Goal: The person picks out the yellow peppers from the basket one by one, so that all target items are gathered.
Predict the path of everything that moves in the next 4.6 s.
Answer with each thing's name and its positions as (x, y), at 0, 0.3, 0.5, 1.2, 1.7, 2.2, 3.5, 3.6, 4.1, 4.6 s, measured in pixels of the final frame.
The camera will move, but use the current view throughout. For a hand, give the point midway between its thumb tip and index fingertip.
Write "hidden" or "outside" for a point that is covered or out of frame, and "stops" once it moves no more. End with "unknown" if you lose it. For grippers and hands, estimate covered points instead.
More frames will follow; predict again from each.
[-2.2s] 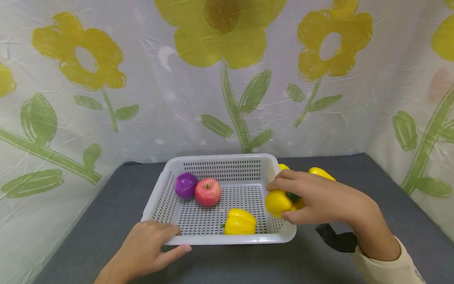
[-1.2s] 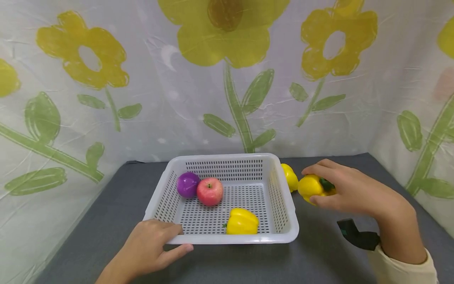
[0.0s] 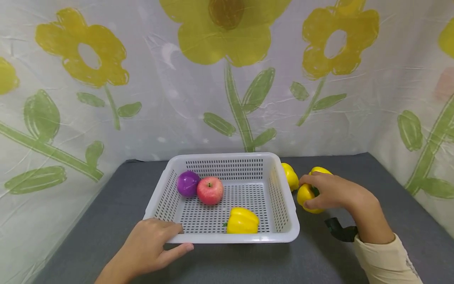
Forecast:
right hand: (297, 198) (294, 199) (292, 195) (292, 194) (291, 192) (289, 191) (269, 192) (268, 193) (260, 195) (243, 200)

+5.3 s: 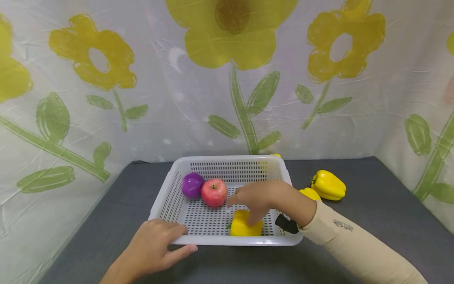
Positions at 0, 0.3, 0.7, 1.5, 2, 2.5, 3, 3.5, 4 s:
yellow bell pepper: (246, 224) (246, 224) (245, 225) (248, 224) (248, 221) (252, 221) (260, 218) (269, 216) (283, 211)
right hand: (234, 217) (237, 230) (235, 232) (239, 232) (240, 225) (244, 225) (253, 222) (263, 222) (275, 219)

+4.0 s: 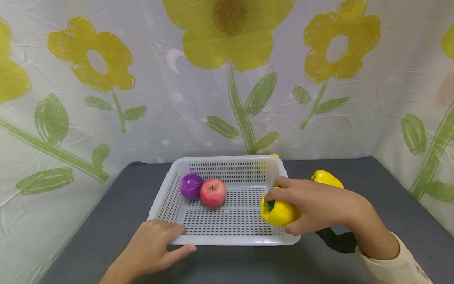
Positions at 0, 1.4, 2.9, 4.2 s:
yellow bell pepper: (280, 210) (314, 199) (329, 191) (330, 193)
right hand: (273, 218) (302, 204) (318, 192) (319, 193)

